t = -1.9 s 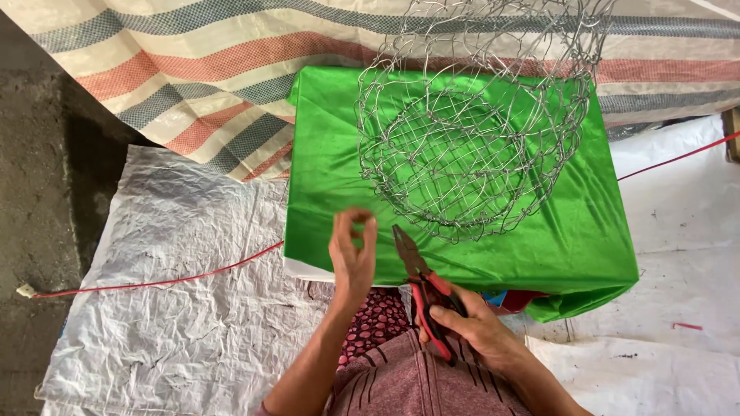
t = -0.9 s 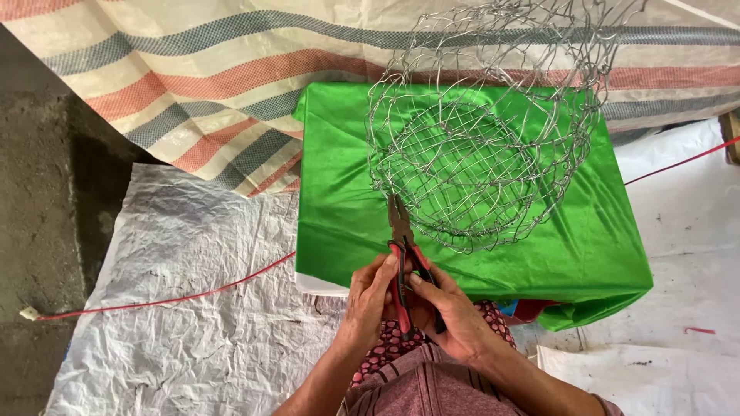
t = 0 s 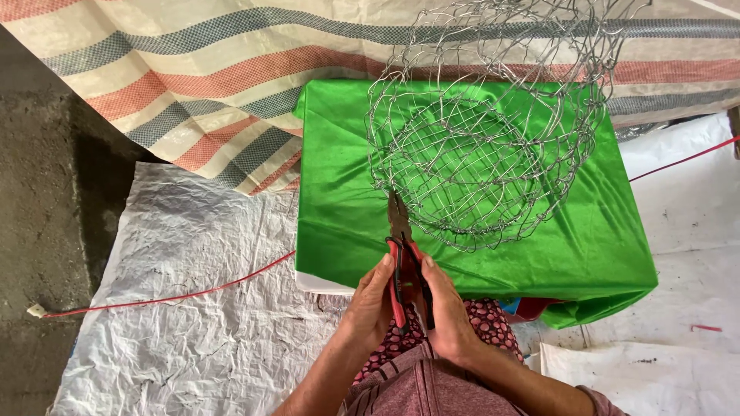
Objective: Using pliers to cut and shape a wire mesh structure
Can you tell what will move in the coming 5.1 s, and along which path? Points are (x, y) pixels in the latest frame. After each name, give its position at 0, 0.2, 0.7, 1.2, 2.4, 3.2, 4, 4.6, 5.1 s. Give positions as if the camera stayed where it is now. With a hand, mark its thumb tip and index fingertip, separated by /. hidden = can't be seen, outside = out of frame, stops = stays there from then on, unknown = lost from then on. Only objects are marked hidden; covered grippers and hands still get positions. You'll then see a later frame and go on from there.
red and black pliers: (404, 247) (402, 247) (398, 244) (393, 249) (392, 257) (389, 243) stops
left hand: (389, 258)/(412, 256) (380, 263)/(378, 263) (418, 280)/(425, 288) (400, 272)/(416, 278) (408, 289)/(419, 266) (400, 274)/(417, 253) (397, 272)/(416, 252) (402, 270)/(415, 247) (388, 255)/(412, 249)
right hand: (429, 267)/(423, 255) (427, 264)/(419, 251) (426, 261)/(405, 245) (538, 193)/(571, 160) (512, 180)/(551, 134) stops

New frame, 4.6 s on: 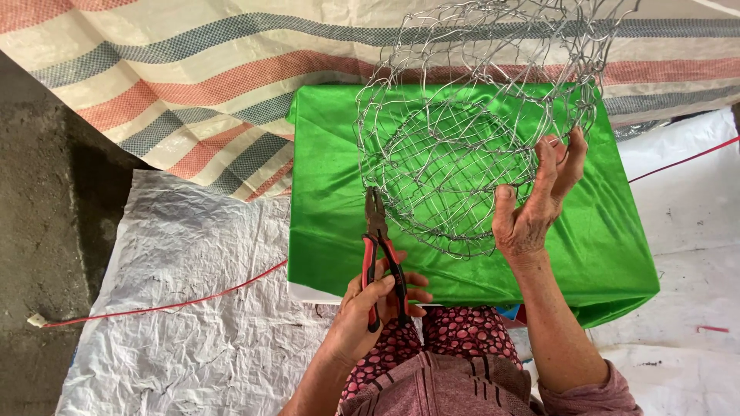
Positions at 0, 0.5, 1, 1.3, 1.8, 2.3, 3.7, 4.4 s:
red and black pliers: (379, 246) (378, 246) (380, 246) (383, 246) (372, 266) (371, 256) (379, 257) (378, 254)
left hand: (392, 280)/(407, 256) (378, 264)/(404, 257) (380, 264)/(409, 258) (392, 272)/(407, 265) (383, 293)/(399, 273) (369, 277)/(400, 260) (373, 279)/(407, 260) (375, 278)/(409, 254)

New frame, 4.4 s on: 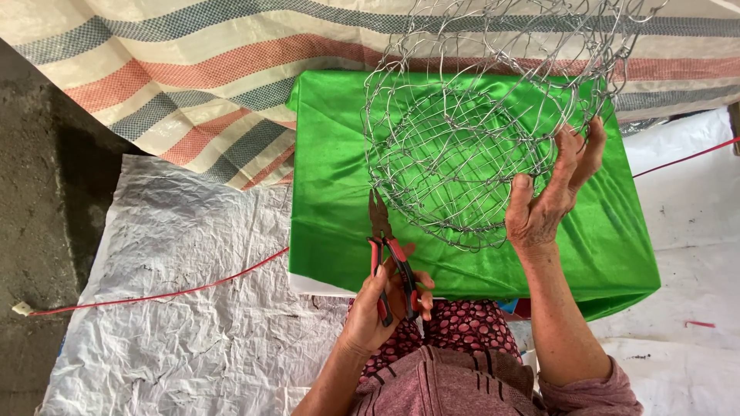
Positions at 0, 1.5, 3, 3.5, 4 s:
left hand: (382, 269)/(416, 246) (381, 265)/(413, 238) (381, 255)/(413, 253) (383, 263)/(416, 244) (400, 285)/(407, 257)
right hand: (526, 174)/(564, 128) (524, 174)/(563, 128) (529, 174)/(566, 128) (530, 174)/(568, 130) (505, 223)/(564, 190)

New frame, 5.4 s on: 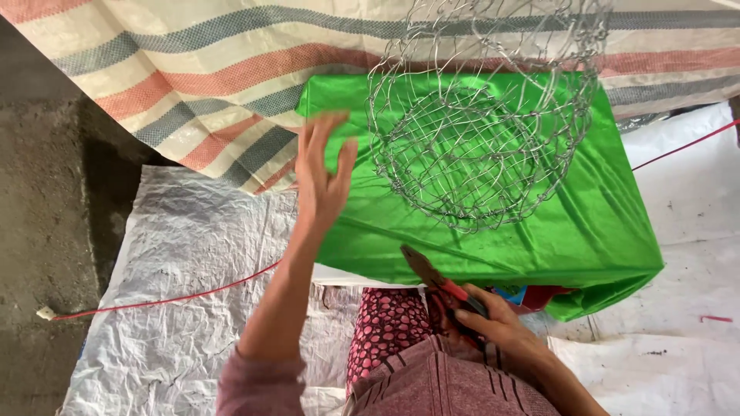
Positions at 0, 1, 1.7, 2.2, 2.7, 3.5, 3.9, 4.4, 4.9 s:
red and black pliers: (445, 292) (618, 267) (650, 184) (655, 117) (619, 196) (604, 189) (599, 183) (587, 182) (606, 174)
wire mesh basket: (483, 113) (502, 109) (499, 108) (494, 102) (495, 103) (511, 95) (503, 95) (501, 91) (504, 88)
left hand: (352, 140)/(347, 115) (449, 72)/(425, 92) (404, 33)/(396, 47) (412, 53)/(411, 63) (393, 40)/(389, 30) (569, 168)/(573, 140) (548, 159)/(549, 137) (548, 153)/(544, 143) (546, 150)/(544, 146)
right hand: (463, 315)/(463, 289) (621, 308)/(608, 295) (637, 214)/(637, 209) (634, 148)/(632, 145) (635, 225)/(609, 216) (615, 213)/(598, 208) (590, 206)/(585, 186) (575, 213)/(581, 187) (602, 195)/(579, 187)

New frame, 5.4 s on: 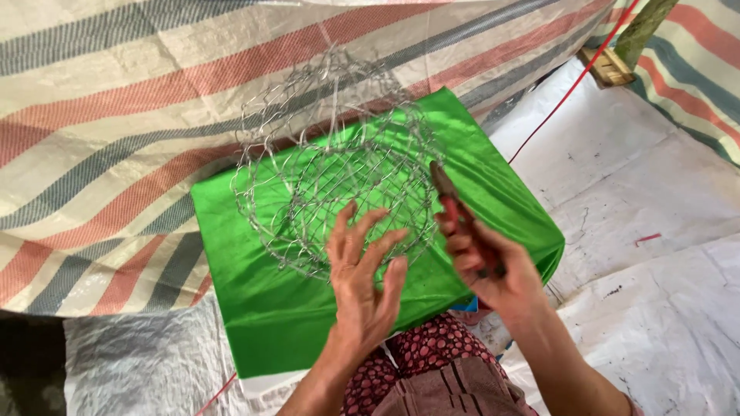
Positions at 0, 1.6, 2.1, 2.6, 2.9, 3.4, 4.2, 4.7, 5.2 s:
red and black pliers: (459, 214) (460, 216) (456, 210) (460, 207) (470, 217) (464, 223) (498, 192) (485, 262) (464, 265)
wire mesh basket: (338, 168) (338, 168) (338, 168) (338, 168) (338, 168) (338, 168) (344, 184) (347, 188) (349, 179)
right hand: (473, 226)/(440, 215) (480, 236)/(451, 226) (465, 236)/(454, 224) (468, 236)/(461, 218) (481, 248)/(473, 228) (473, 259)/(467, 250) (507, 232)/(499, 227) (498, 299)/(491, 294) (472, 296)/(463, 293)

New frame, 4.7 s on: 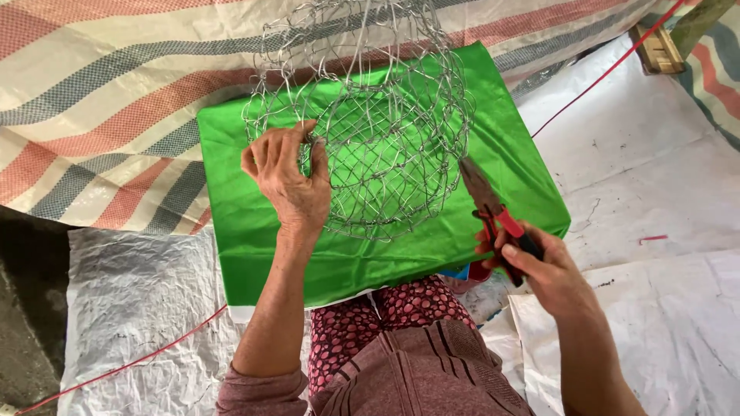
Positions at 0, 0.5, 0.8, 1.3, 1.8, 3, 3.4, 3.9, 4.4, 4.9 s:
red and black pliers: (493, 213) (470, 212) (467, 213) (459, 215) (455, 213) (511, 91) (498, 92) (511, 63) (497, 41) (579, 68)
wire mesh basket: (361, 118) (364, 108) (366, 108) (361, 107) (358, 110) (368, 115) (368, 114) (360, 104) (332, 116) (337, 110)
left hand: (320, 144)/(315, 123) (319, 138)/(317, 119) (319, 139)/(318, 120) (316, 138)/(314, 122) (316, 137)/(311, 119) (231, 88)/(266, 92) (252, 90)/(264, 102) (201, 78)/(206, 99) (181, 151)/(189, 167) (220, 177)/(240, 192)
right hand: (498, 251)/(492, 246) (473, 244)/(463, 241) (475, 240)/(466, 239) (460, 244)/(455, 218) (454, 244)/(453, 222) (495, 117)/(496, 105) (481, 117)/(488, 103) (492, 96)/(495, 81) (481, 78)/(483, 54) (547, 107)/(563, 77)

